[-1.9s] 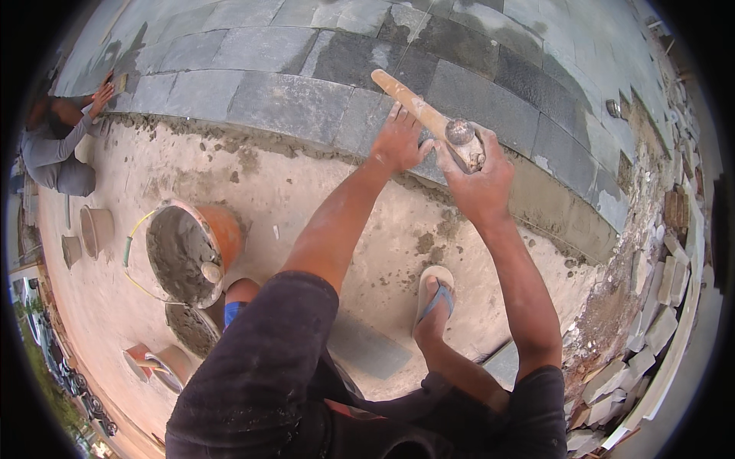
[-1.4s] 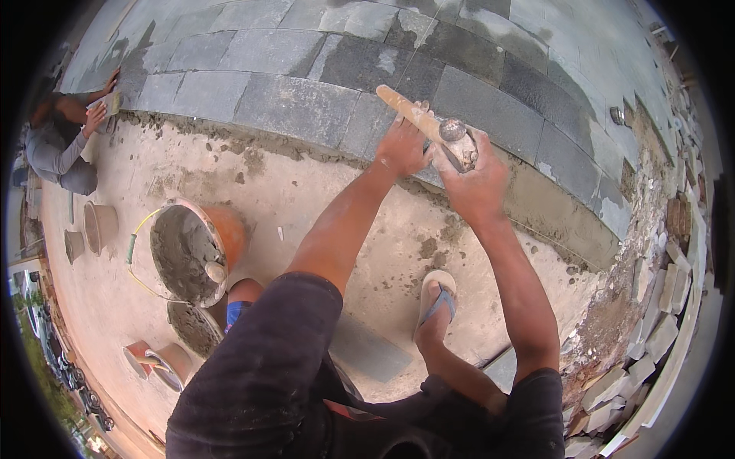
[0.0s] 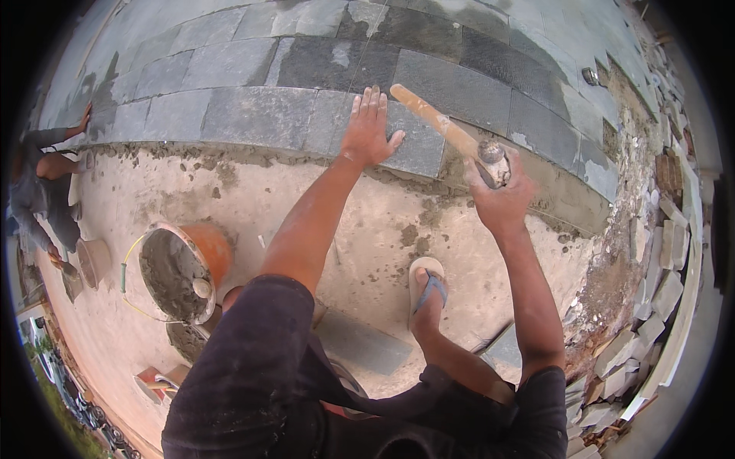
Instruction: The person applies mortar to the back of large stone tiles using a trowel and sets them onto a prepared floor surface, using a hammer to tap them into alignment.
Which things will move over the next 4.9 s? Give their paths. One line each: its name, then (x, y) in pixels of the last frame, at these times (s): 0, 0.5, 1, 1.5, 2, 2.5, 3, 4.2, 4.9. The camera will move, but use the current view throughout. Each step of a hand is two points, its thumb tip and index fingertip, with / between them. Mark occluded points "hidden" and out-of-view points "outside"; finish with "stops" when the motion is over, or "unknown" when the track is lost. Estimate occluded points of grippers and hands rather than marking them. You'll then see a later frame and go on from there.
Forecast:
wooden-handled hammer: (458, 138) (483, 145) (484, 179) (417, 151) (373, 160) (463, 148) (486, 180) (447, 248) (438, 257)
right hand: (471, 161)/(492, 142) (494, 171)/(514, 156) (496, 203)/(515, 190) (437, 181)/(457, 156) (387, 187)/(400, 160) (476, 181)/(501, 162) (494, 208)/(513, 190) (482, 250)/(484, 248) (483, 288)/(488, 283)

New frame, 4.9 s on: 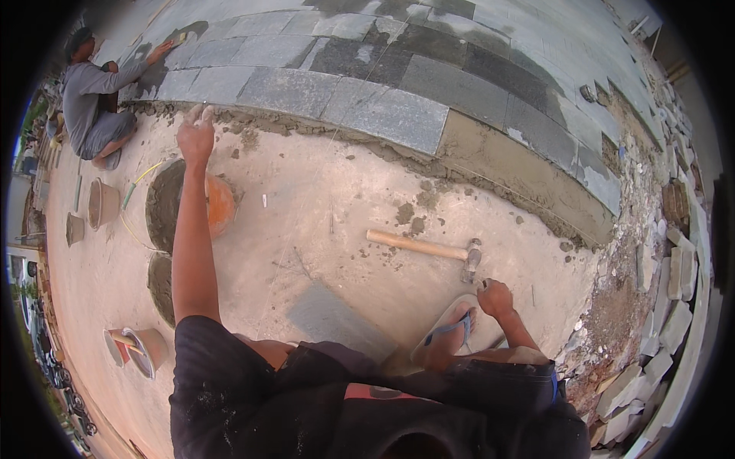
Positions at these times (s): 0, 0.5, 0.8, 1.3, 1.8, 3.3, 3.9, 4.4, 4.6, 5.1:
wooden-handled trowel: (195, 212) (195, 212) (195, 212) (195, 212) (195, 212) (303, 215) (394, 216) (396, 203) (373, 216) (387, 206)
grey-brown mortar bucket: (162, 287) (162, 287) (162, 287) (162, 287) (162, 287) (189, 333) (353, 244) (370, 232) (370, 242) (368, 247)
left hand: (210, 109)/(199, 108) (153, 200)/(138, 209) (144, 200)/(129, 215) (120, 201)/(124, 211) (121, 197)/(124, 202) (172, 368)/(174, 356) (246, 250)/(256, 246) (307, 200)/(301, 219) (320, 201)/(309, 222) (327, 207)/(315, 222)
right hand: (479, 288)/(484, 286) (471, 312)/(475, 307) (478, 316)/(480, 313) (475, 280)/(483, 279) (306, 196)/(294, 172) (343, 187)/(352, 181) (461, 257)/(444, 232) (432, 234)/(424, 210) (420, 245)/(400, 224) (429, 229)/(425, 218)

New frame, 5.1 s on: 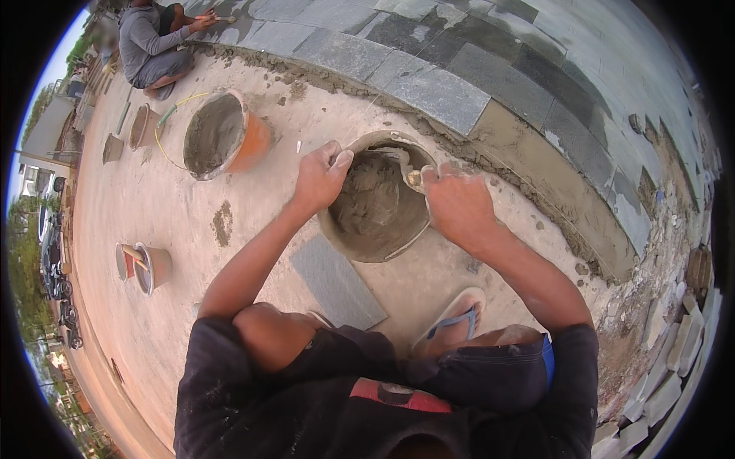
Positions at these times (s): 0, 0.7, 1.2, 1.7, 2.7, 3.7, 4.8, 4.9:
wooden-handled trowel: (402, 162) (390, 222) (388, 232) (430, 205) (491, 215) (564, 210) (534, 184) (537, 185)
grey-brown mortar bucket: (376, 197) (379, 198) (390, 200) (390, 201) (366, 196) (330, 215) (335, 221) (335, 221)
left hand: (348, 155)/(334, 167) (352, 155)/(337, 169) (367, 162)/(350, 175) (360, 167)/(345, 180) (321, 167)/(319, 167) (278, 217)/(291, 221) (278, 205)/(281, 220) (278, 206)/(281, 220)
right hand: (439, 195)/(438, 183) (430, 262)/(424, 235) (419, 272)/(415, 259) (463, 255)/(467, 226) (515, 273)/(512, 257) (576, 248)/(590, 239) (546, 213)/(550, 222) (549, 213)/(552, 222)

